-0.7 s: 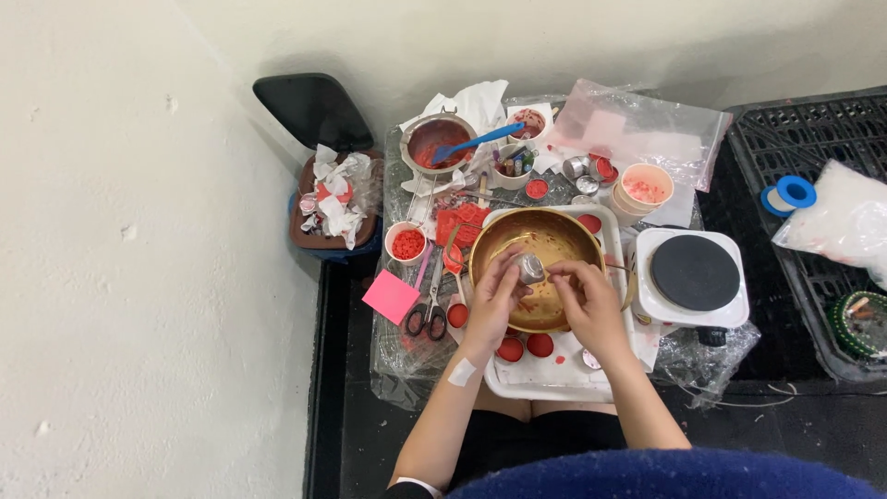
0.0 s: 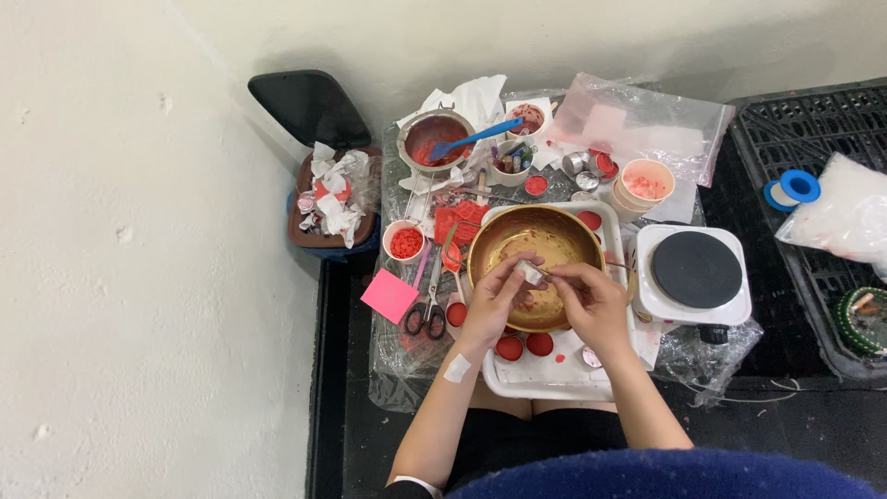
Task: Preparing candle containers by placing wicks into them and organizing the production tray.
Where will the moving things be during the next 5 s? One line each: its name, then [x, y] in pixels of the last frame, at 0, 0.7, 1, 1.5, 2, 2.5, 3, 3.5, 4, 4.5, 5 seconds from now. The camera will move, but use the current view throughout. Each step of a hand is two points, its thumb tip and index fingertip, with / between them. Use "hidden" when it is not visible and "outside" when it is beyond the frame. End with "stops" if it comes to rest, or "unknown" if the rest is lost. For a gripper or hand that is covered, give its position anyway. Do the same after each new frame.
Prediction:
left hand: [520, 270]/[533, 254] [525, 278]/[524, 264] [521, 276]/[520, 262] [521, 281]/[518, 264] [519, 279]/[517, 262] [519, 280]/[519, 262] [519, 277]/[520, 260] [526, 284]/[526, 271] [531, 287]/[532, 271] stops
right hand: [557, 280]/[554, 271] [547, 283]/[541, 274] [546, 287]/[540, 277] [555, 269]/[557, 260] [542, 282]/[548, 278] [545, 281]/[548, 272] [539, 283]/[537, 274] [549, 284]/[547, 276] [547, 283]/[545, 276] [557, 272]/[557, 267] [553, 286]/[550, 284]

